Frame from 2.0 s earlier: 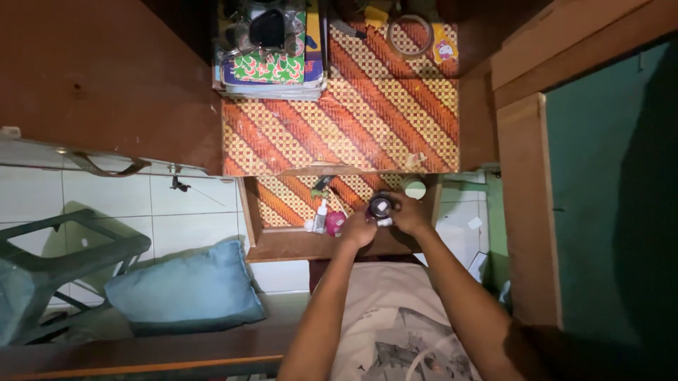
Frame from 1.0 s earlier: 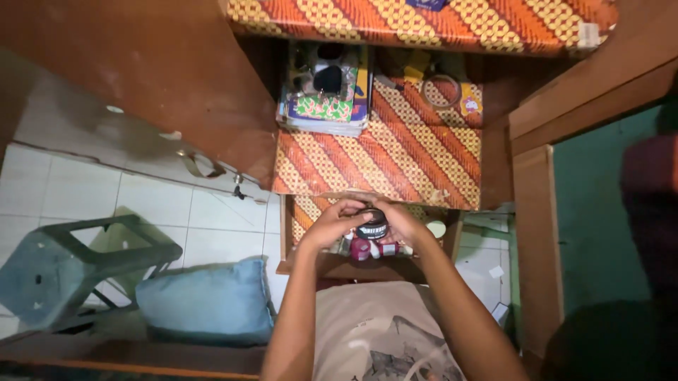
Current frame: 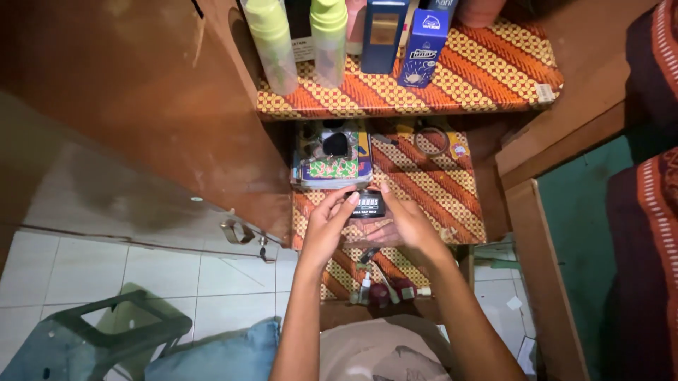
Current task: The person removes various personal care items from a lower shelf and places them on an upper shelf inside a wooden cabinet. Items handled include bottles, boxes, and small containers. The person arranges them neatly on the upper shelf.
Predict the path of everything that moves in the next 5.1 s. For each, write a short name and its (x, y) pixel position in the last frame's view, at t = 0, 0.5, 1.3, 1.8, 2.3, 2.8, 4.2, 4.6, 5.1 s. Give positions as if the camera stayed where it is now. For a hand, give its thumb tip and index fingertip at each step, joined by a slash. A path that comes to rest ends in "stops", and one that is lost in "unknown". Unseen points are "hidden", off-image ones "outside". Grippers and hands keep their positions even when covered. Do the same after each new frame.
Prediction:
black round pomade jar: (368, 204) (367, 197) (375, 199) (375, 193) (358, 191) (375, 185) (472, 112) (476, 88) (472, 56)
left hand: (358, 197)/(357, 182) (359, 192)/(352, 166) (379, 230)/(370, 175) (375, 212)/(358, 166) (329, 181)/(350, 157) (383, 207)/(355, 153) (477, 127)/(482, 103) (487, 110)/(492, 89) (471, 95)/(484, 56)
right hand: (384, 182)/(372, 201) (384, 179)/(368, 185) (389, 192)/(382, 164) (402, 183)/(390, 163) (390, 187)/(386, 164) (399, 182)/(394, 156) (480, 129)/(504, 101) (486, 111)/(502, 85) (484, 80)/(492, 51)

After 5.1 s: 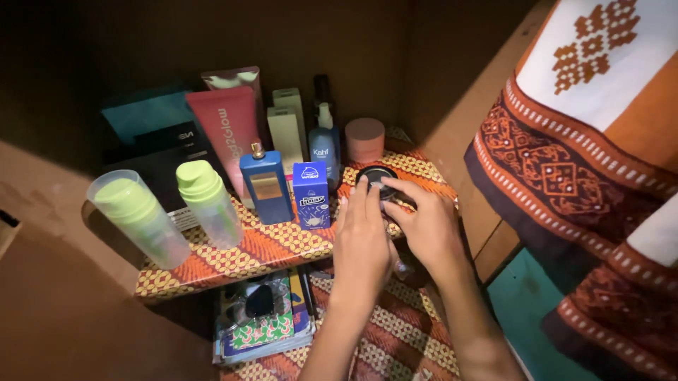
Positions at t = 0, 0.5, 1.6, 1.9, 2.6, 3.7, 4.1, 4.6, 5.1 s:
black round pomade jar: (377, 182) (372, 164) (373, 167) (374, 180) stops
left hand: (376, 223)/(375, 186) (372, 218)/(366, 167) (379, 213)/(367, 172) (385, 245)/(387, 208) outside/(338, 351) outside outside outside outside
right hand: (386, 205)/(383, 179) (376, 184)/(374, 157) (412, 184)/(396, 156) (415, 200)/(399, 172) (391, 330)/(373, 317) outside outside outside outside

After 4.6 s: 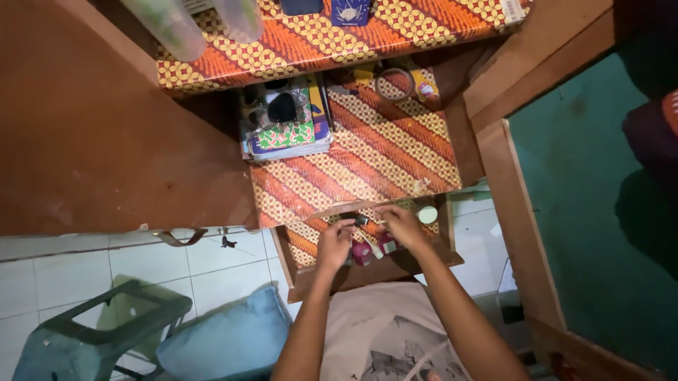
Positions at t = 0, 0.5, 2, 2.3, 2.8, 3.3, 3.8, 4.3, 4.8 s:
pink jar with plain lid: (361, 253) (361, 253) (366, 247) (366, 245) (361, 238) (331, 228) (340, 222) (346, 217) (349, 210)
left hand: (346, 232)/(357, 222) (350, 231)/(355, 225) (365, 254)/(363, 248) (368, 250)/(363, 245) (358, 233)/(350, 220) (322, 206)/(333, 214) (326, 219)/(339, 228) (341, 225)/(336, 209) (346, 229)/(336, 201)
right hand: (382, 213)/(375, 209) (385, 208)/(378, 206) (397, 223)/(390, 219) (395, 223)/(391, 220) (362, 225)/(360, 222) (331, 231)/(333, 208) (343, 206)/(339, 206) (353, 195)/(348, 201) (355, 190)/(351, 195)

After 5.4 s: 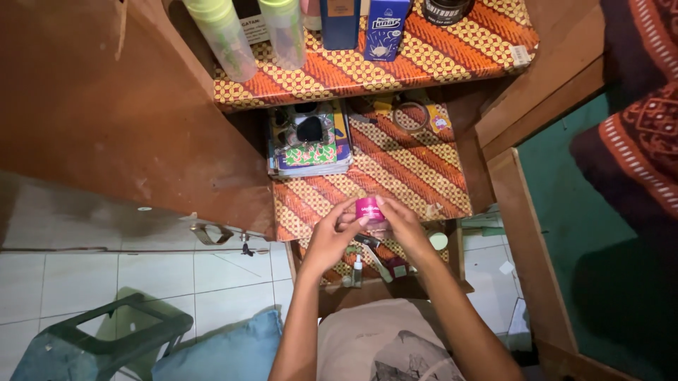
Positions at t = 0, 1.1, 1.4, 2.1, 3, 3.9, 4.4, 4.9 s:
pink jar with plain lid: (370, 210) (412, 134) (428, 95) (432, 60) (429, 41) stops
left hand: (369, 220)/(357, 198) (415, 154)/(411, 111) (434, 112)/(427, 69) (427, 81)/(443, 44) (422, 77)/(443, 22) (415, 120)/(432, 86) (374, 175)/(388, 157) (364, 210)/(374, 197)
right hand: (379, 201)/(376, 195) (413, 144)/(432, 115) (432, 106)/(453, 71) (442, 68)/(455, 36) (446, 58)/(466, 10) (463, 100)/(480, 75) (429, 159)/(429, 148) (396, 201)/(392, 192)

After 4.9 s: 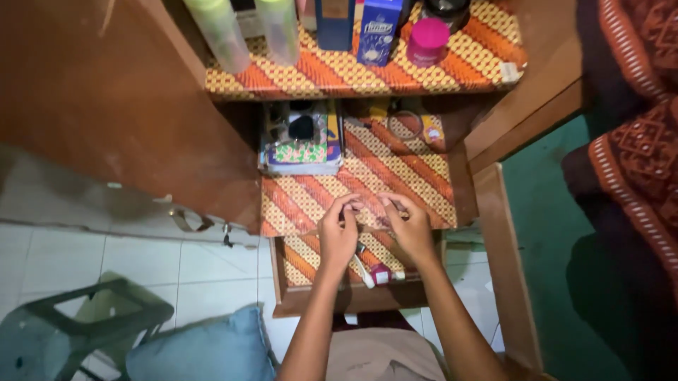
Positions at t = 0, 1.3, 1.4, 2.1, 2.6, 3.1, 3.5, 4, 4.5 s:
pink jar with white sticker on lid: (380, 274) (375, 270) (375, 269) (371, 262) (363, 251) (335, 217) (323, 191) (322, 171) (322, 161)
left hand: (349, 207)/(360, 194) (373, 265)/(375, 259) (375, 267)/(375, 260) (365, 269)/(373, 250) (365, 265)/(362, 237) (325, 211)/(326, 197) (312, 191)/(317, 171) (328, 177)/(317, 154) (324, 170)/(321, 148)
right hand: (382, 201)/(379, 192) (377, 264)/(380, 261) (376, 265)/(379, 262) (371, 247)/(372, 251) (373, 237)/(368, 248) (355, 211)/(355, 210) (343, 189)/(345, 177) (346, 172)/(349, 156) (334, 179)/(348, 151)

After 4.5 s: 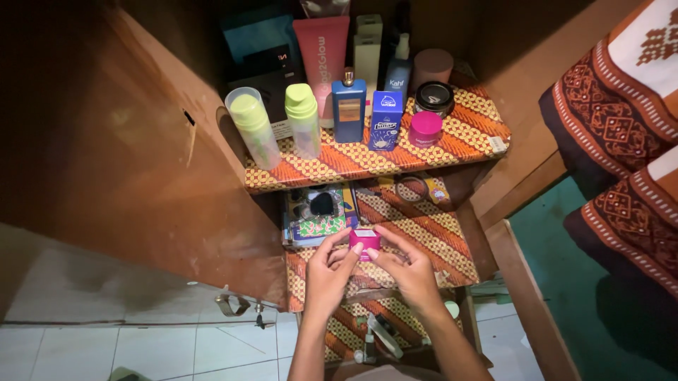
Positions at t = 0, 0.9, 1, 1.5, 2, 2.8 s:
pink jar with white sticker on lid: (364, 244) (413, 213) (427, 202) (467, 139) (475, 122) (479, 102)
left hand: (360, 249)/(353, 228) (404, 230)/(402, 210) (418, 220)/(419, 199) (458, 169)/(466, 141) (468, 133)/(476, 124) (483, 116)/(480, 104)
right hand: (370, 255)/(376, 228) (404, 235)/(426, 199) (417, 224)/(438, 188) (464, 156)/(474, 131) (468, 139)/(478, 117) (480, 117)/(480, 96)

